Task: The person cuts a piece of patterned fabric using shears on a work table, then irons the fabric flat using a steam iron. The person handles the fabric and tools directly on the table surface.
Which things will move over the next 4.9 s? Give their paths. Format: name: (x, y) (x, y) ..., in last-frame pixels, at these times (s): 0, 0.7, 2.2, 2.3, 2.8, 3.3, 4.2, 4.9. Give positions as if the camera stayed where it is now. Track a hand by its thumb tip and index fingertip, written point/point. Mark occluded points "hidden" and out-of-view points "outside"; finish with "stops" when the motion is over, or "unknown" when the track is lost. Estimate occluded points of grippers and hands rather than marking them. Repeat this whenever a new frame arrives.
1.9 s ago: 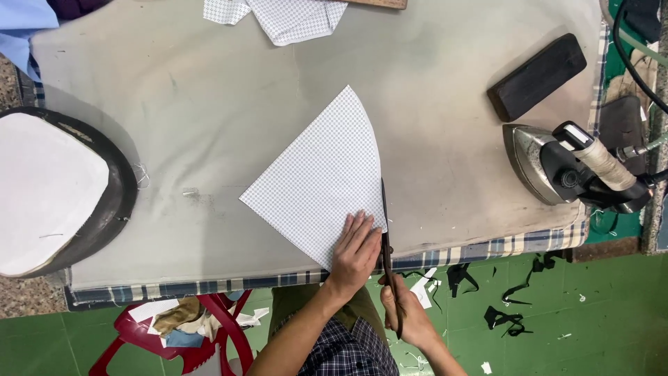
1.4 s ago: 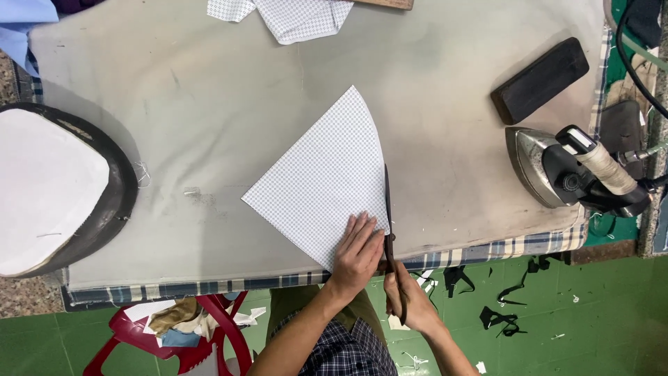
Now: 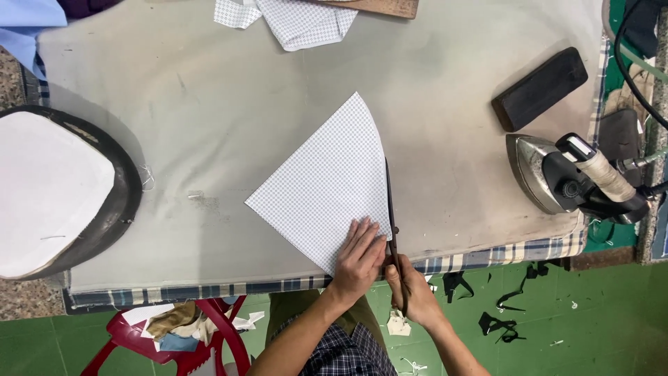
large dark tailor's shears: (394, 233) (392, 242) (394, 237) (396, 237) (396, 227) (398, 225) (401, 206) (401, 201)
right hand: (387, 269)/(382, 267) (388, 280)/(379, 263) (390, 275)/(383, 276) (394, 276)/(390, 257) (392, 266)/(386, 259) (399, 262)/(389, 251) (408, 242)/(397, 240) (406, 237)/(398, 237)

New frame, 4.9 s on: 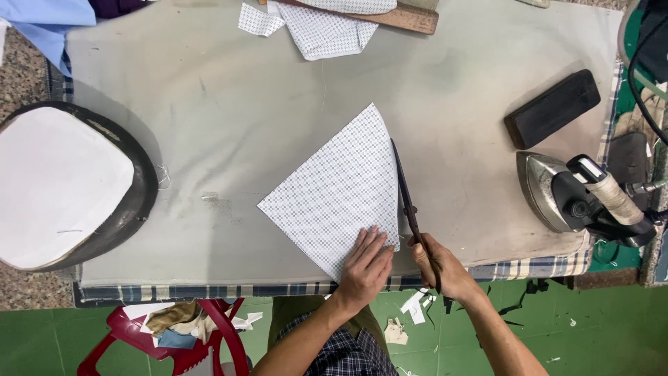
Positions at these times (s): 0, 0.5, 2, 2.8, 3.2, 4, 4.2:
large dark tailor's shears: (410, 212) (449, 210) (415, 180) (414, 177) (417, 175) (426, 174) (429, 185)
left hand: (391, 254)/(393, 247) (399, 255)/(396, 246) (395, 196)/(390, 179) stops
right hand: (414, 248)/(405, 248) (451, 241)/(441, 250) (428, 212)/(416, 216) (421, 211)/(421, 215) (431, 208)/(419, 201) (435, 207)/(431, 213) (444, 218)/(432, 219)

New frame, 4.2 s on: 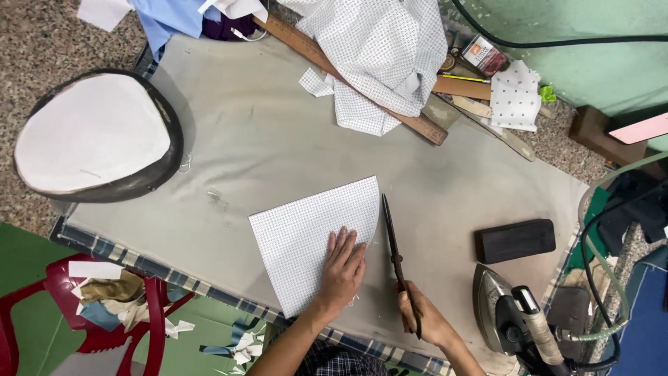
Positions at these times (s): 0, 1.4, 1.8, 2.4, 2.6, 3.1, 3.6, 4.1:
white checked fabric piece with curved edge: (310, 238) (310, 238) (313, 238) (280, 196) (276, 199) stops
large dark tailor's shears: (397, 260) (432, 226) (433, 274) (416, 288) (376, 272) (373, 266) (314, 345) (317, 320)
left hand: (363, 255)/(365, 245) (357, 251)/(357, 240) (341, 205)/(330, 192) (286, 196)/(267, 169) (328, 249)/(326, 215) (322, 270)/(322, 231) (304, 277)/(308, 244) (309, 258)/(319, 254)
right hand: (398, 293)/(389, 291) (416, 256)/(435, 251) (420, 310)/(436, 294) (410, 323)/(403, 317) (367, 309)/(361, 301) (345, 288)/(348, 287) outside (308, 359)/(297, 347)

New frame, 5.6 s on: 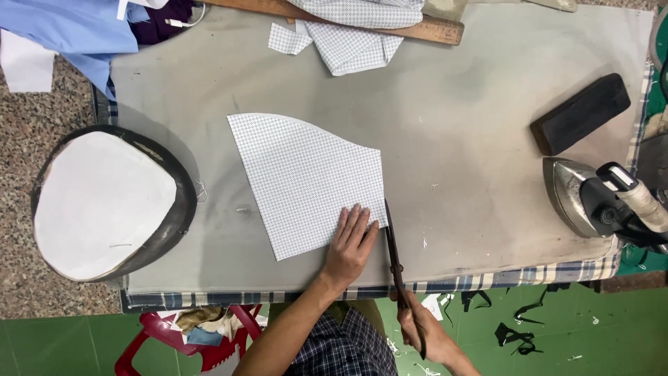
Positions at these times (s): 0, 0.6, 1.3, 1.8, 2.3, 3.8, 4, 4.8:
large dark tailor's shears: (397, 269) (397, 268) (394, 269) (395, 259) (392, 250) (387, 231) (387, 231) (386, 222)
right hand: (403, 312)/(388, 296) (398, 310)/(390, 303) (391, 308)/(388, 311) (400, 301)/(386, 292) (388, 288)/(382, 279) (382, 267)/(375, 260) (380, 265)/(375, 267) (379, 255)/(373, 257)

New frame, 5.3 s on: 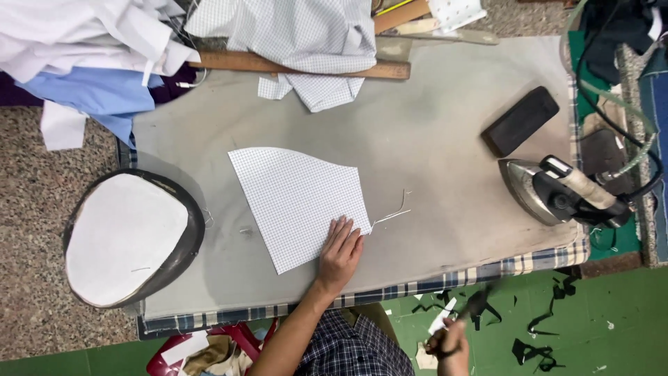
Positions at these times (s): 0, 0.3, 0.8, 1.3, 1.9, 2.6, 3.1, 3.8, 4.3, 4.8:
white checked fabric piece with curved edge: (299, 205) (299, 205) (299, 205) (299, 205) (299, 205) (301, 205) (305, 188) outside outside outside
large dark tailor's shears: (467, 309) (476, 281) (488, 216) (479, 225) (406, 220) (435, 162) (440, 176) stops
left hand: (363, 239)/(360, 230) (366, 238)/(365, 232) (379, 234)/(360, 216) (450, 257)/(434, 237) (379, 247)/(343, 236) (366, 257)/(340, 244) (285, 237)/(283, 247) outside outside outside
right hand: (465, 321)/(443, 320) (460, 307)/(452, 296) (485, 240)/(474, 236) (486, 241)/(473, 242) (422, 235)/(427, 244) (440, 197)/(445, 167) (370, 248)/(360, 219) outside outside outside

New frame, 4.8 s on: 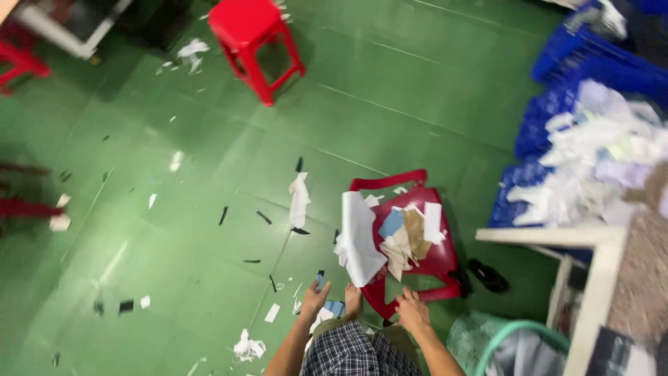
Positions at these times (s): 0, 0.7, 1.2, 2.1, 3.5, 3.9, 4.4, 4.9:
left hand: (331, 280)/(320, 280) outside outside outside outside outside outside outside
right hand: (393, 317)/(397, 300) outside outside outside outside outside outside outside

